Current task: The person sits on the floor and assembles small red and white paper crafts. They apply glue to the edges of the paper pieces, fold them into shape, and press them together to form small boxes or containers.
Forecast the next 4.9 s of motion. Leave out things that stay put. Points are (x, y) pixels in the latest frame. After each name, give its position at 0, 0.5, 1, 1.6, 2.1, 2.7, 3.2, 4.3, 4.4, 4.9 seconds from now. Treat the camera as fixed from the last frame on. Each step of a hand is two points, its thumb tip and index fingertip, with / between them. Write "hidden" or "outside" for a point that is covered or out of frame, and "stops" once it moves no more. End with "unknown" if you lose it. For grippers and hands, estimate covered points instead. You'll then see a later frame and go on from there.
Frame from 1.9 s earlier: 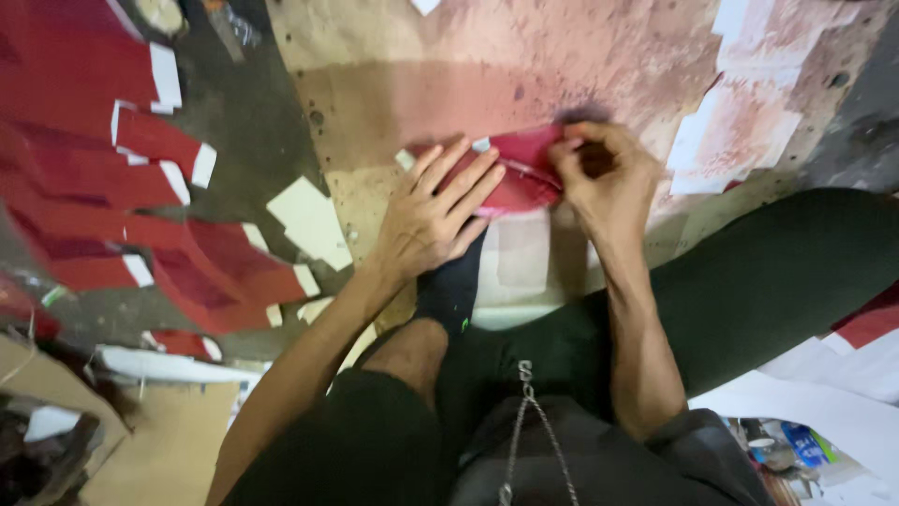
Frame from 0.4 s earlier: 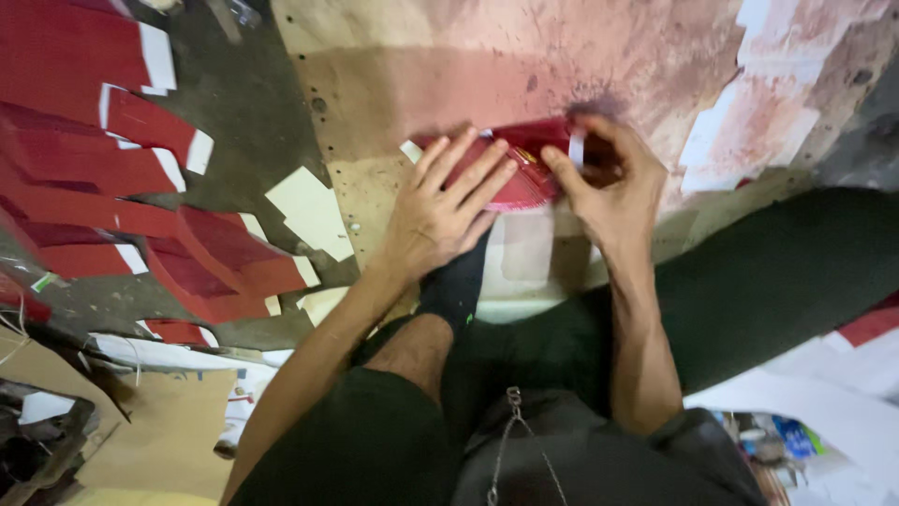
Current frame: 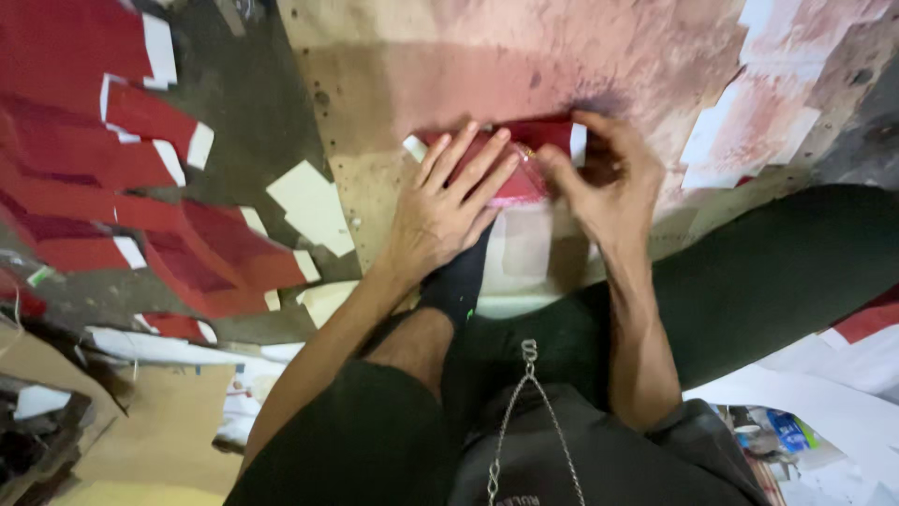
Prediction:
left hand: (501, 214)/(515, 161) (507, 217)/(512, 160) (509, 214)/(516, 157) (511, 215)/(518, 159) (512, 219)/(516, 159) (516, 224)/(512, 156) (517, 222)/(509, 156) (513, 212)/(504, 148) (513, 214)/(503, 148) (501, 209)/(499, 155)
right hand: (556, 155)/(577, 135) (555, 155)/(575, 134) (558, 151)/(579, 132) (563, 150)/(582, 129) (547, 150)/(568, 127) (554, 145)/(572, 128) (550, 154)/(571, 130) (544, 143)/(567, 117) (546, 139)/(568, 117) (562, 145)/(574, 127)

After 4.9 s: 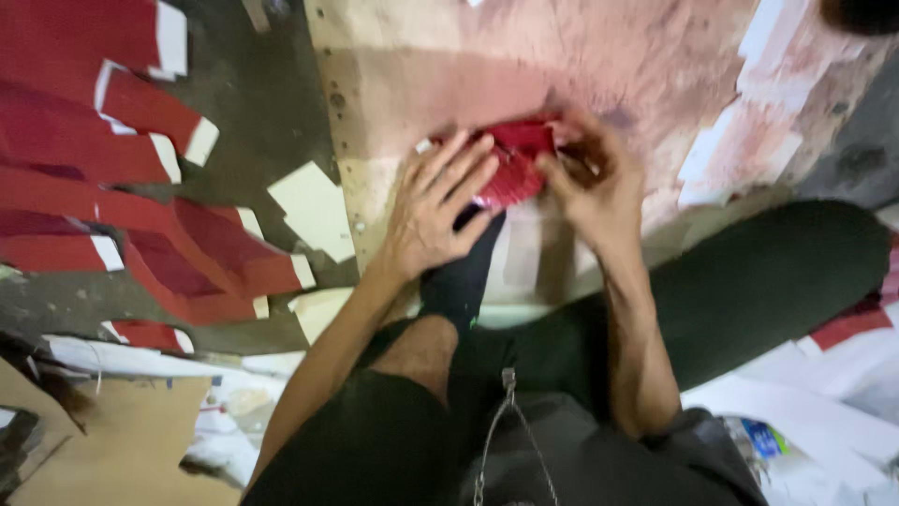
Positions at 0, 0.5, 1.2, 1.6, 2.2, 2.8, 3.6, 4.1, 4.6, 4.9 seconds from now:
stack of red and white paper box blanks: (506, 160) (503, 152) (499, 150) (502, 158) (503, 169) (496, 140) (498, 158) (493, 153) (492, 137) (488, 145)
left hand: (494, 214)/(493, 161) (485, 210)/(493, 157) (487, 210)/(493, 155) (481, 210)/(487, 160) (489, 210)/(485, 149) (485, 206)/(483, 150) (491, 205)/(476, 144) (485, 209)/(471, 151) stops
right hand: (554, 153)/(565, 136) (530, 160)/(554, 131) (521, 165)/(545, 141) (532, 145)/(554, 123) (525, 145)/(541, 128) (518, 153)/(546, 121) (517, 140)/(536, 118) stops

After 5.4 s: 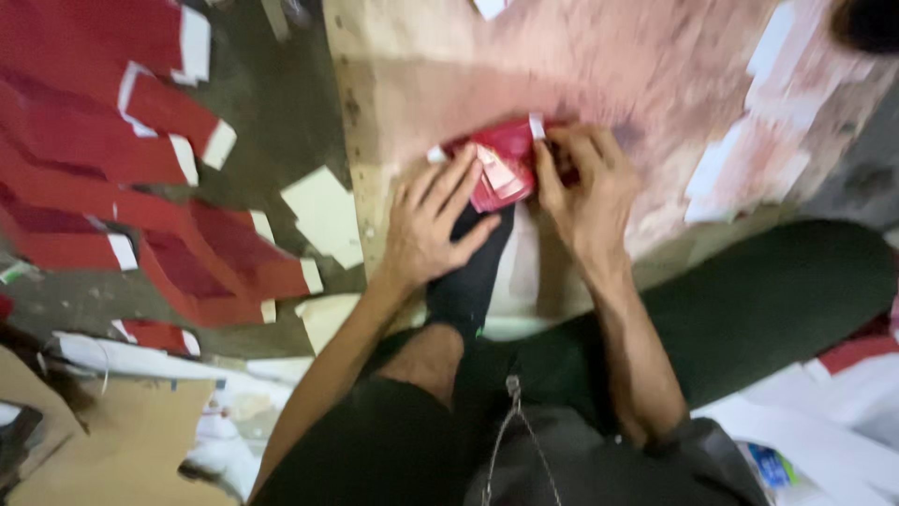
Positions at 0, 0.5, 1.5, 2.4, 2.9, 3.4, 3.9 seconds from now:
stack of red and white paper box blanks: (500, 162) (500, 166) (497, 169) (482, 145) (485, 147) (491, 145) (503, 131)
left hand: (493, 213)/(474, 155) (493, 211)/(475, 154) (490, 209)/(474, 160) (482, 201)/(465, 151) (482, 204)/(464, 160) (488, 199)/(470, 142) (480, 187)/(453, 129)
right hand: (521, 150)/(541, 122) (516, 147)/(532, 128) (514, 144)/(531, 121) (499, 145)/(519, 122) (498, 153)/(518, 125) (505, 143)/(523, 117) (483, 148)/(508, 123)

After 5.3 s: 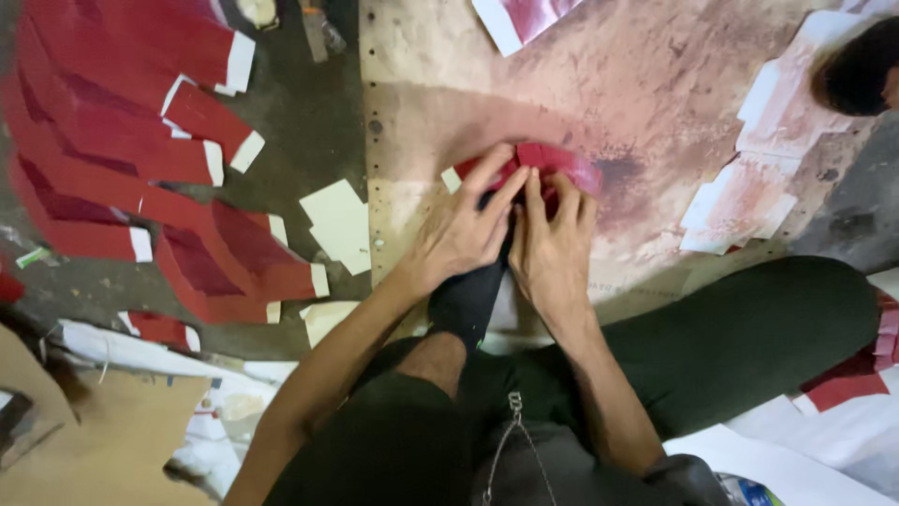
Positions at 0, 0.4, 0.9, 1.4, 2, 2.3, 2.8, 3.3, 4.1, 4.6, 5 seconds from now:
stack of red and white paper box blanks: (531, 166) (520, 162) (567, 180) (576, 177) (576, 177) (576, 177) (576, 177) (576, 177) (576, 177) (576, 177) hidden
stack of red and white paper box blanks: (523, 18) (523, 18) (523, 18) outside (554, 283) (528, 254) (523, 218) (523, 180) (540, 191) (528, 208) (533, 187)
left hand: (500, 203)/(511, 161) (509, 245)/(518, 190) (558, 186)/(567, 116) (525, 7)/outside (538, 244)/(531, 187) (507, 233)/(506, 199) (490, 209)/(517, 180) (482, 191)/(509, 160) (496, 218)/(515, 179) (502, 225)/(511, 181) (503, 231)/(524, 190)
right hand: (514, 198)/(527, 157) (533, 194)/(545, 164) (608, 194)/(640, 166) (632, 195)/(663, 169) (575, 252)/(583, 238) (545, 228)/(556, 239) (521, 206)/(535, 210) (617, 217)/(653, 192) (564, 180)/(602, 140) (559, 201)/(580, 172) (554, 196)/(584, 185)

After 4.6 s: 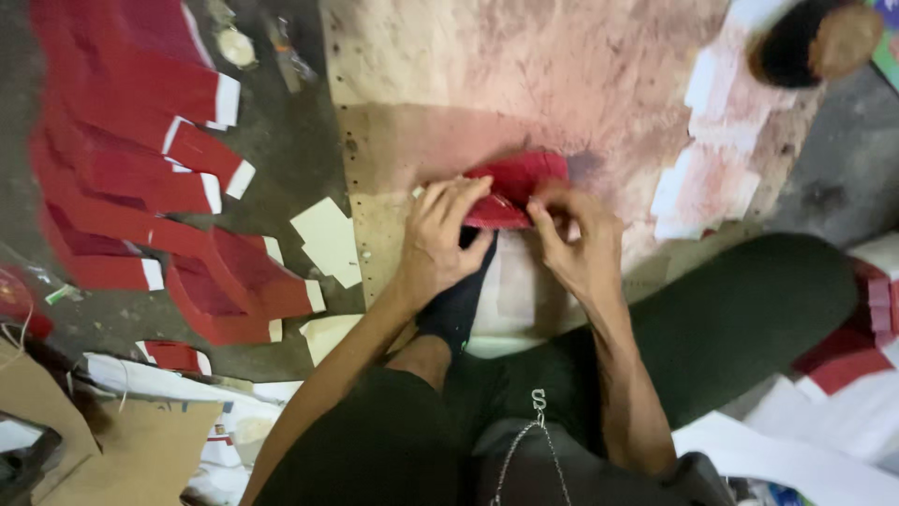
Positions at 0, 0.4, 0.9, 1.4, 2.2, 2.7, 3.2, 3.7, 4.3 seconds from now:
stack of red and white paper box blanks: (499, 201) (501, 179) (499, 186) (498, 192) (495, 186) (496, 192) (486, 196) (481, 171) (484, 199)
left hand: (483, 222)/(485, 178) (483, 227)/(497, 185) (486, 234)/(489, 187) (486, 238)/(484, 191) (491, 239)/(485, 190) (488, 234)/(482, 188) (487, 231)/(482, 182) (481, 226)/(473, 182) (478, 229)/(471, 185)
right hand: (536, 193)/(553, 163) (531, 189)/(559, 176) (532, 180)/(553, 155) (527, 176)/(545, 157) (524, 182)/(537, 165) (526, 174)/(541, 155) (507, 169)/(521, 148) (506, 174)/(525, 145) (510, 179)/(519, 156)

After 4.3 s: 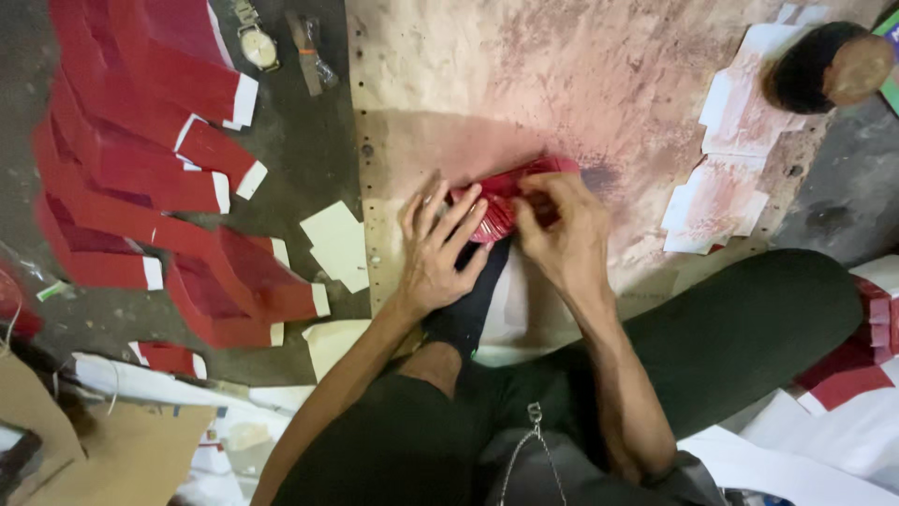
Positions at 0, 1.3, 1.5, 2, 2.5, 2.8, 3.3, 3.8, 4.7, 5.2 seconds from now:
stack of red and white paper box blanks: (496, 207) (489, 187) (488, 177) (489, 190) (486, 200) (484, 193) (484, 193) (488, 181) (490, 184) (486, 189)
left hand: (487, 236)/(483, 193) (484, 236)/(475, 191) (482, 235)/(475, 192) (481, 237)/(476, 195) (481, 242)/(470, 190) (481, 237)/(472, 188) (477, 232)/(469, 189) (474, 231)/(464, 190) (475, 226)/(462, 188) (471, 224)/(462, 189)
right hand: (524, 188)/(534, 166) (507, 185)/(520, 159) (503, 191)/(521, 165) (512, 171)/(525, 157) (508, 174)/(518, 160) (501, 186)/(509, 158) (503, 182)/(510, 160) (488, 186)/(500, 163) (500, 176)/(508, 152) (482, 192)/(499, 149)

